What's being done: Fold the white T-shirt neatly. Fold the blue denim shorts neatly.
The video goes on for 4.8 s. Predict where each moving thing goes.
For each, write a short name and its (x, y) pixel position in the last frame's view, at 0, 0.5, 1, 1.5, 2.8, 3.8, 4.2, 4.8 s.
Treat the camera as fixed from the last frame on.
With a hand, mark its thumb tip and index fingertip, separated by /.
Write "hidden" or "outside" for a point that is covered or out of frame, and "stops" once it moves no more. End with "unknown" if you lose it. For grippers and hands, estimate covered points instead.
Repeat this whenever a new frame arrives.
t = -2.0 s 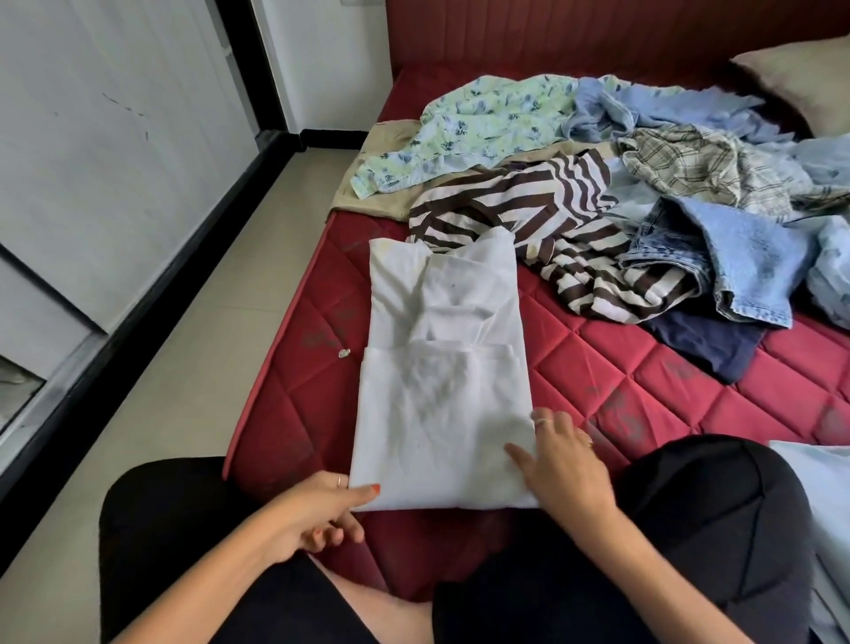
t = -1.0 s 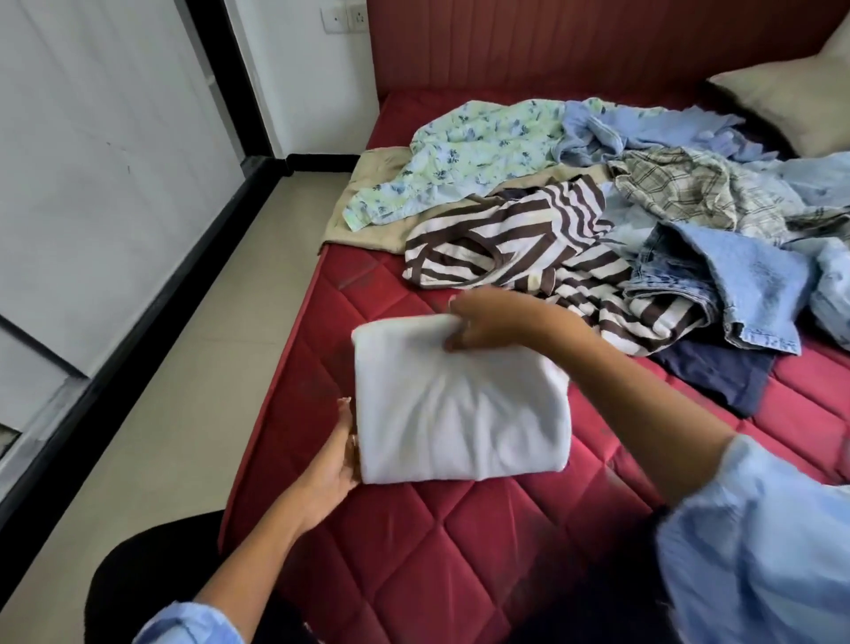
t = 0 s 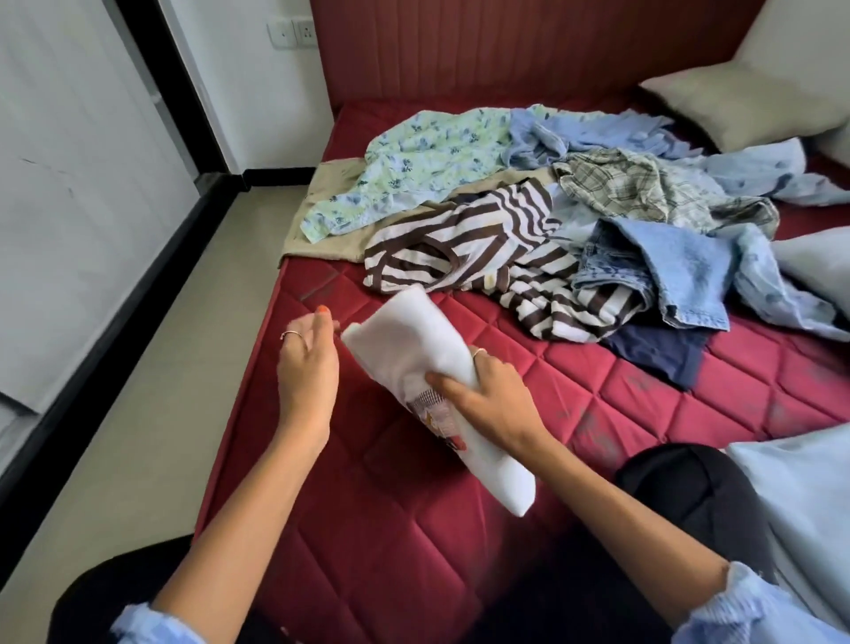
white T-shirt with R patch: (432, 385) (507, 407) (761, 326) outside hidden hidden hidden hidden
blue denim shorts: (660, 270) (660, 270) (660, 270) (660, 270) (660, 270) (710, 189) outside outside
left hand: (322, 308)/(338, 317) (452, 314)/(441, 304) (650, 248)/(624, 254) outside (562, 318)/(543, 325) (508, 272)/(499, 276) (717, 225)/(616, 178) outside
right hand: (424, 373)/(453, 374) (537, 366)/(525, 366) outside/(840, 286) unknown

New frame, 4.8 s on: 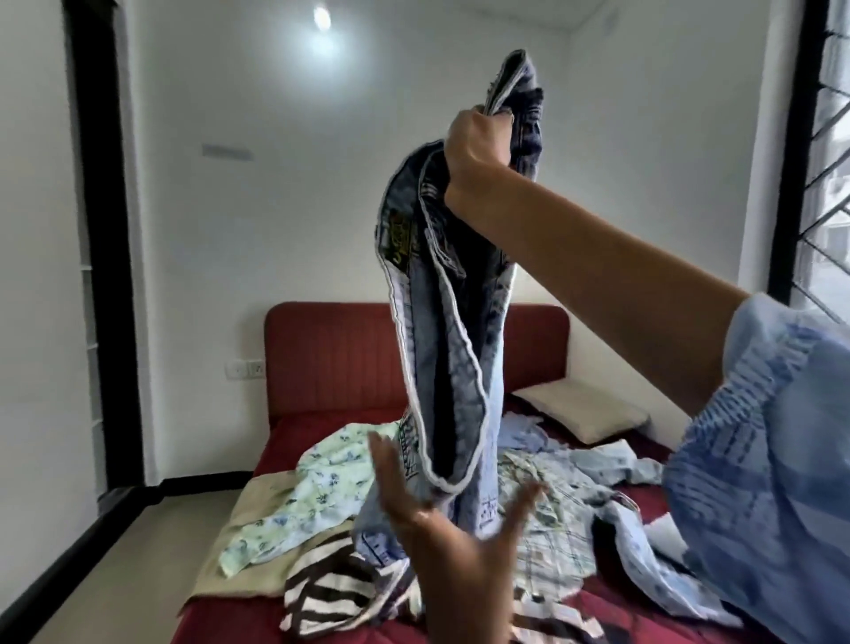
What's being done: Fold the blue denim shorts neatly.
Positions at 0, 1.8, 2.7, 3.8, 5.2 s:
blue denim shorts: (449, 332) (321, 532) (229, 559) (322, 605) outside
left hand: (548, 479)/(396, 423) (103, 326)/(100, 350) (266, 351)/(251, 366) (227, 606)/(242, 576) outside
right hand: (470, 132)/(477, 124) (479, 376)/(477, 362) (261, 398)/(241, 384) (379, 594)/(378, 557) outside

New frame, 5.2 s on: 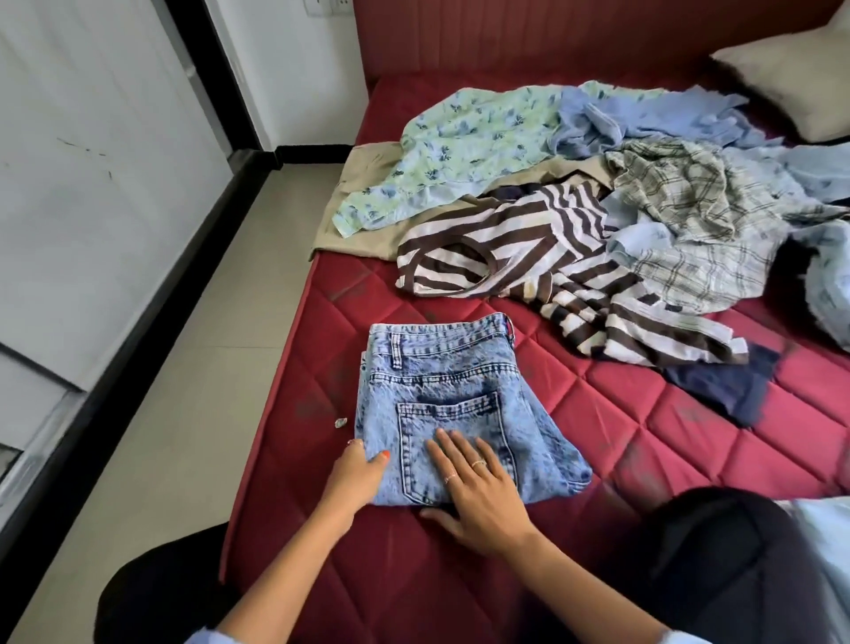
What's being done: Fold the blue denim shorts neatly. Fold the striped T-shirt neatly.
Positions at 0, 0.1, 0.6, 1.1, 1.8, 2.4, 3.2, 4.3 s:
blue denim shorts: (458, 412) (461, 409) (496, 396) outside outside outside outside hidden
brown and white striped T-shirt: (551, 259) (551, 259) (551, 259) (551, 259) (551, 259) (551, 259) (551, 259) (673, 209)
left hand: (388, 449)/(380, 452) (390, 442)/(380, 445) (385, 305)/(402, 340) (662, 255)/(672, 285) outside outside/(818, 481) (616, 329)/(607, 372) (694, 173)/(672, 148)
right hand: (421, 514)/(430, 451) (442, 521)/(435, 457) (509, 375)/(531, 373) outside unknown

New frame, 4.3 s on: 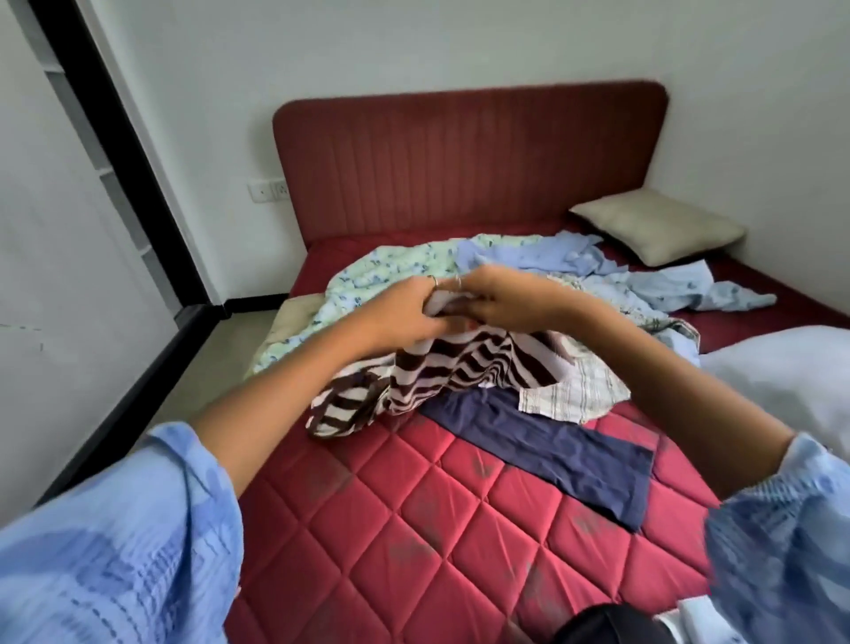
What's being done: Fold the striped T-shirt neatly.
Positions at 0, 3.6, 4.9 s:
brown and white striped T-shirt: (438, 365) (352, 285) hidden
left hand: (471, 331)/(461, 312) outside unknown
right hand: (451, 308)/(427, 315) outside unknown

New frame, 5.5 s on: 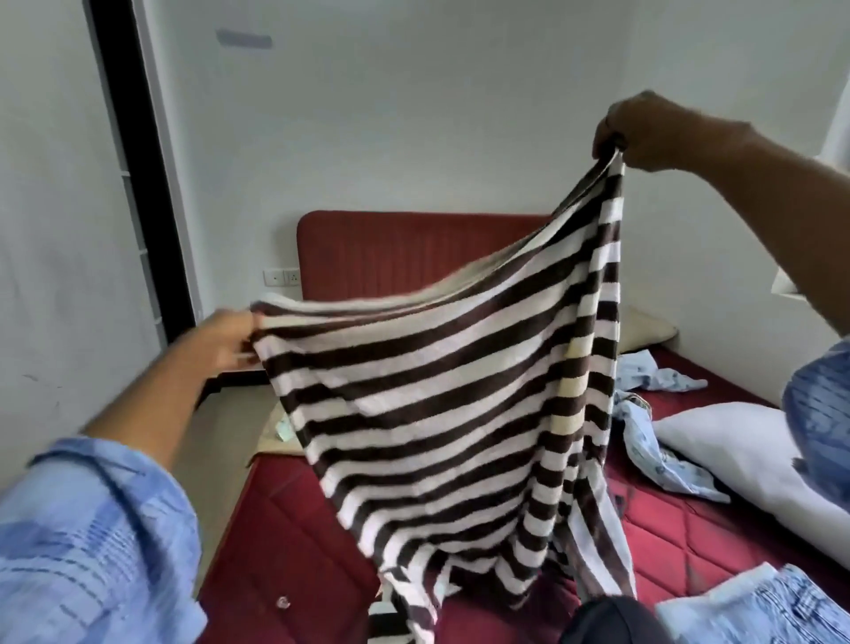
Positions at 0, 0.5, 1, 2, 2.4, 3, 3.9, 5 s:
brown and white striped T-shirt: (465, 412) (415, 331) (431, 312) (401, 270) hidden hidden (390, 566) (341, 542)
left hand: (269, 330)/(273, 329) (122, 103)/(136, 78) outside (181, 68)/(185, 45) unknown
right hand: (638, 146)/(604, 157) (697, 97)/(672, 84) outside (586, 95)/(579, 83) unknown

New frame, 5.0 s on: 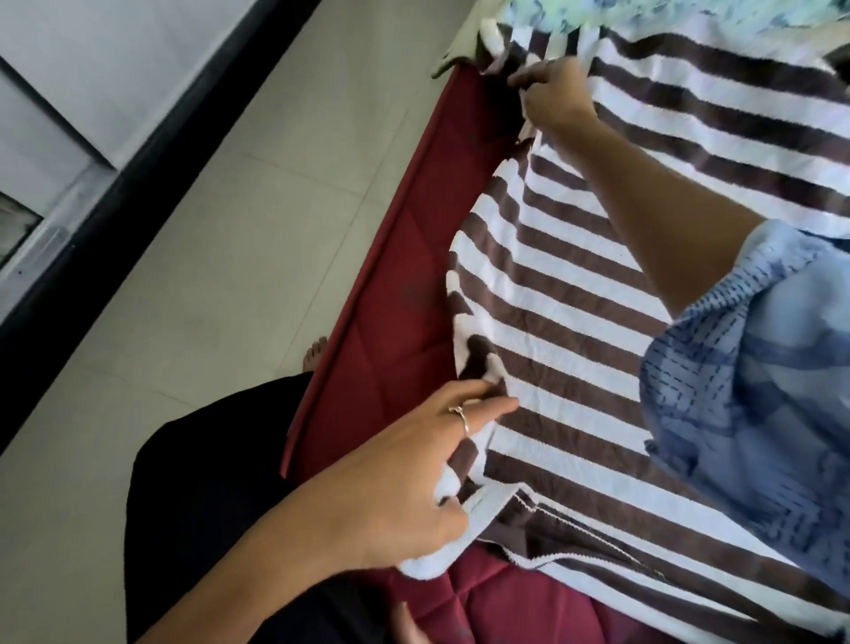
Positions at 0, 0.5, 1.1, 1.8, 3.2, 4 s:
brown and white striped T-shirt: (611, 305) (715, 369) (784, 417) (794, 439) (806, 506) outside
left hand: (462, 498)/(535, 394) (642, 612)/(703, 532) (673, 623)/(630, 594) (561, 544)/(579, 492) outside/(565, 622) outside
right hand: (539, 101)/(509, 89) (747, 221)/(745, 190) (692, 529)/(686, 538) (615, 617)/(617, 572) (833, 610)/(813, 603) outside

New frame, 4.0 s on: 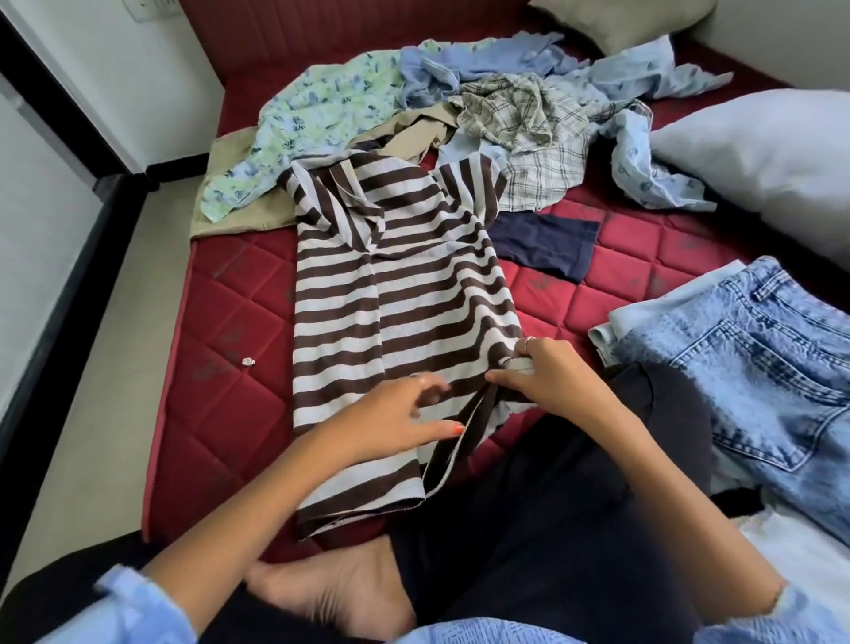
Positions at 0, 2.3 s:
brown and white striped T-shirt: (398, 325) (347, 316)
left hand: (464, 426)/(454, 385) (352, 470)/(364, 435)
right hand: (486, 373)/(513, 371) (294, 175)/(312, 176)

